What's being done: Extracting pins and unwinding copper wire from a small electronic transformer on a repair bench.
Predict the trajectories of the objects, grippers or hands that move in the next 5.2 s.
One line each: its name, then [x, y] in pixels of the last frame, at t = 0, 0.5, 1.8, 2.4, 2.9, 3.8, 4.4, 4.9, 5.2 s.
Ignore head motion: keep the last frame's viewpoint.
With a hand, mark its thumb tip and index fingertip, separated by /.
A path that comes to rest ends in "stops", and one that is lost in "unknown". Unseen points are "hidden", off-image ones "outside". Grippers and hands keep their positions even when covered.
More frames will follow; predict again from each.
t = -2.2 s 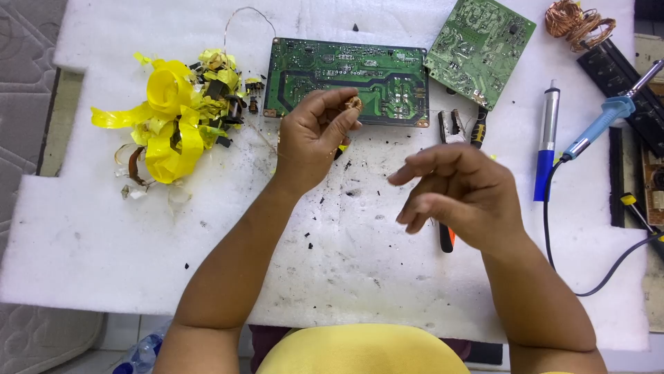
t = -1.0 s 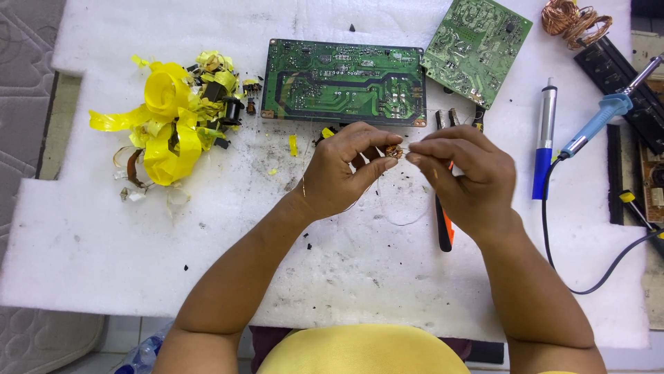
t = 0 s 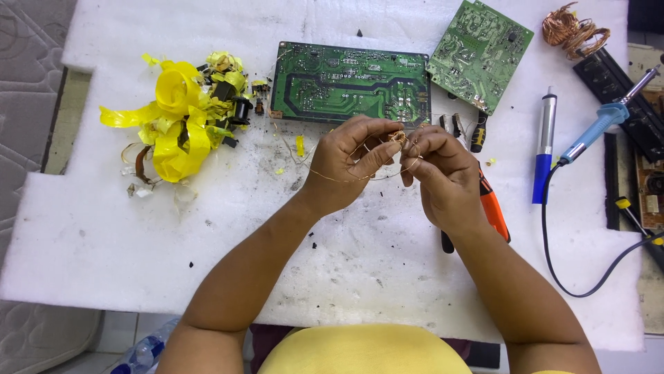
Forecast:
small copper-wound ring coil with trailing wire: [397, 138] [381, 125] [387, 130] [398, 147] [404, 159] [403, 162] [401, 154] stops
left hand: [396, 144]/[399, 124] [383, 132]/[381, 112] [386, 137]/[387, 117] [398, 158]/[401, 132] [401, 168]/[409, 150] [401, 169]/[409, 150] [395, 164]/[403, 140] [399, 160]/[404, 139] [398, 159]/[403, 140]
right hand: [407, 159]/[412, 156] [398, 155]/[390, 148] [421, 181]/[421, 160] [409, 171]/[412, 153] [419, 165]/[420, 162] [422, 166]/[428, 171] [411, 166]/[414, 152] [413, 173]/[409, 173] [405, 168]/[412, 168]

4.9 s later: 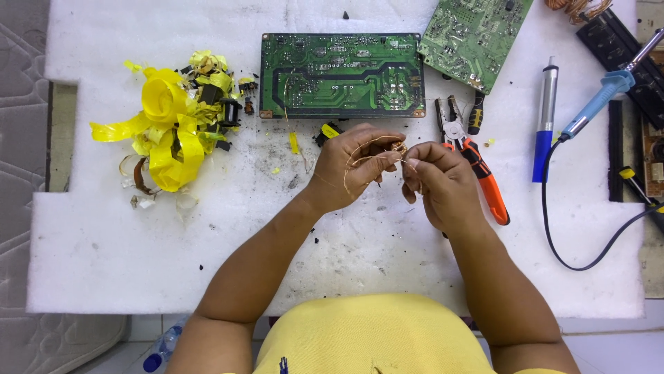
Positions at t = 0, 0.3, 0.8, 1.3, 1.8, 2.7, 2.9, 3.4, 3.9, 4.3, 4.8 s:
small copper-wound ring coil with trailing wire: [396, 148] [396, 146] [395, 156] [382, 166] [382, 165] [393, 148] [397, 153] [378, 134] [363, 119] [362, 118] [382, 141]
left hand: [394, 154]/[397, 130] [393, 153]/[397, 132] [377, 143]/[378, 132] [378, 145]/[379, 137] [316, 93]/[323, 86] [391, 155]/[396, 134] [395, 161]/[400, 142] [379, 140]/[382, 121] [362, 126]/[364, 106] [362, 125]/[364, 105] [383, 152]/[388, 130]
right hand: [409, 164]/[405, 163] [401, 160]/[408, 159] [406, 153]/[412, 153] [397, 165]/[401, 163] [394, 169]/[398, 167] [406, 168]/[404, 148] [409, 185]/[402, 178] [384, 200]/[396, 188] [413, 189]/[392, 190] [442, 232]/[377, 186] [414, 168]/[420, 143]

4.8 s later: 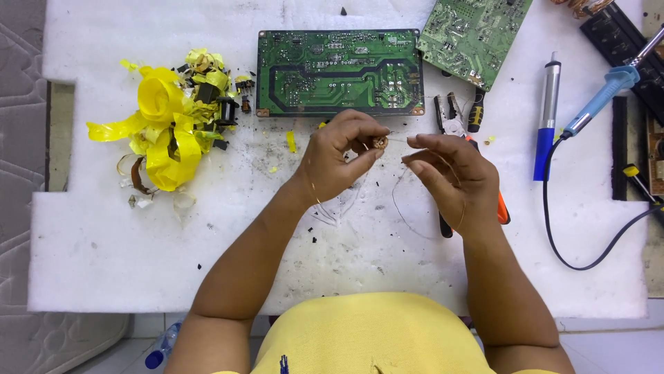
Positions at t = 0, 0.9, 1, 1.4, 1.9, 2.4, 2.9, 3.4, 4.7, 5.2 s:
small copper-wound ring coil with trailing wire: [380, 141] [391, 158] [389, 156] [377, 135] [400, 147] [381, 132] [314, 87] [314, 88] [389, 163] [380, 145]
left hand: [381, 151]/[385, 130] [388, 168]/[396, 138] [386, 165]/[392, 135] [375, 146]/[380, 114] [392, 153]/[398, 131] [382, 140]/[384, 116] [320, 95]/[316, 77] [317, 96]/[316, 79] [388, 167]/[403, 145] [376, 152]/[385, 124]
right hand: [412, 168]/[418, 142] [398, 166]/[401, 161] [407, 168]/[406, 167] [432, 165]/[446, 162] [409, 156]/[409, 151] [406, 176]/[403, 184] [402, 196]/[371, 186] [437, 230]/[364, 204] [406, 165]/[404, 160] [407, 164]/[406, 157]

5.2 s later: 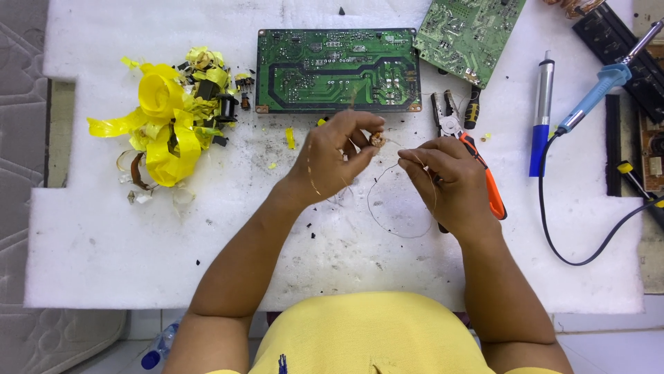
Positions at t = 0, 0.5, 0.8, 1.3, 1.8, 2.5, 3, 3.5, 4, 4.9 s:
small copper-wound ring coil with trailing wire: [378, 139] [388, 156] [380, 141] [382, 138] [350, 111] [325, 90] [386, 146] [387, 149] [385, 147] [304, 80]
left hand: [374, 147]/[383, 119] [384, 163]/[394, 135] [377, 150]/[382, 119] [380, 150]/[382, 118] [350, 122]/[345, 93] [327, 101]/[318, 76] [384, 155]/[387, 125] [384, 158]/[391, 134] [381, 156]/[386, 130] [308, 88]/[302, 72]
right hand: [405, 159]/[403, 152] [400, 162]/[401, 155] [399, 179]/[412, 128] [452, 193]/[392, 166] [405, 201]/[378, 190] [447, 192]/[369, 203] [427, 150]/[424, 144] [402, 161]/[407, 153] [397, 159]/[394, 147] [550, 242]/[388, 167]

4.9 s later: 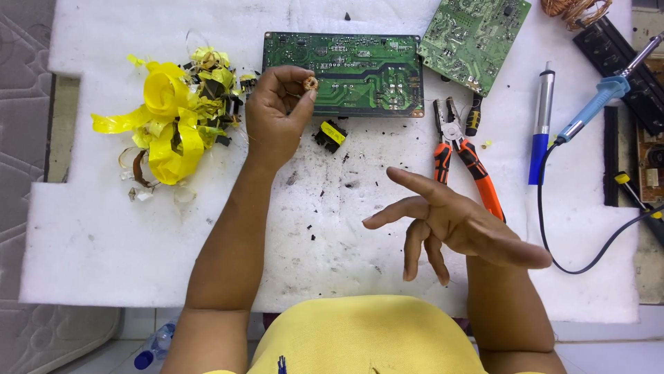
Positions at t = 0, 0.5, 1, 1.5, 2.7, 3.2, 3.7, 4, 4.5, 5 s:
small copper-wound ring coil with trailing wire: [310, 84] [391, 150] [396, 160] [391, 150] [388, 143] [342, 100] [313, 81] [325, 90] [390, 152] [386, 147]
left hand: [314, 92]/[309, 76] [387, 159]/[390, 132] [393, 168]/[400, 145] [390, 162]/[393, 137] [388, 152]/[385, 125] [343, 110]/[335, 92] [318, 91]/[306, 77] [330, 101]/[318, 81] [388, 163]/[390, 133] [384, 157]/[388, 133]
right hand: [552, 251]/[392, 173] [413, 167]/[415, 147] [403, 166]/[406, 159] [404, 168]/[419, 162] [410, 175]/[402, 172] [395, 207]/[380, 206] [437, 242]/[353, 253] [425, 240]/[366, 180] [426, 160]/[425, 154] [420, 161]/[420, 158]

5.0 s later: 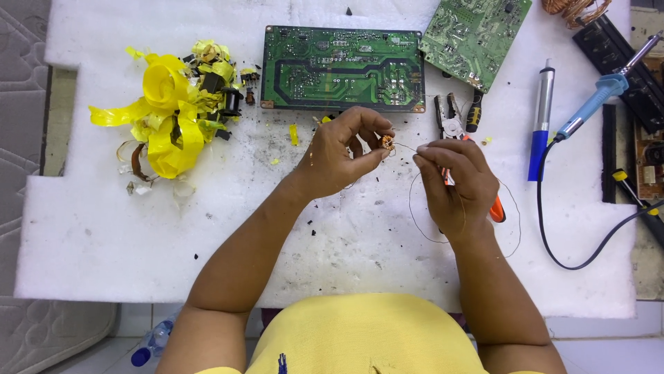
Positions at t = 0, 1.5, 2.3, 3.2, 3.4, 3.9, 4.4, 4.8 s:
small copper-wound ring coil with trailing wire: [387, 141] [352, 98] [301, 67] [384, 136] [392, 148] [357, 99] [390, 129] [306, 70]
left hand: [385, 152]/[389, 127] [353, 107]/[345, 89] [310, 76]/[293, 59] [386, 146]/[383, 118] [391, 157]/[393, 128] [349, 103]/[347, 87] [390, 137]/[384, 114] [311, 78]/[294, 63]
right hand: [421, 155]/[421, 152] [379, 201]/[383, 196] [444, 255]/[374, 216] [423, 155]/[429, 150] [407, 156]/[410, 154] [385, 162]/[380, 148] [401, 163]/[401, 162] [377, 214]/[363, 207]

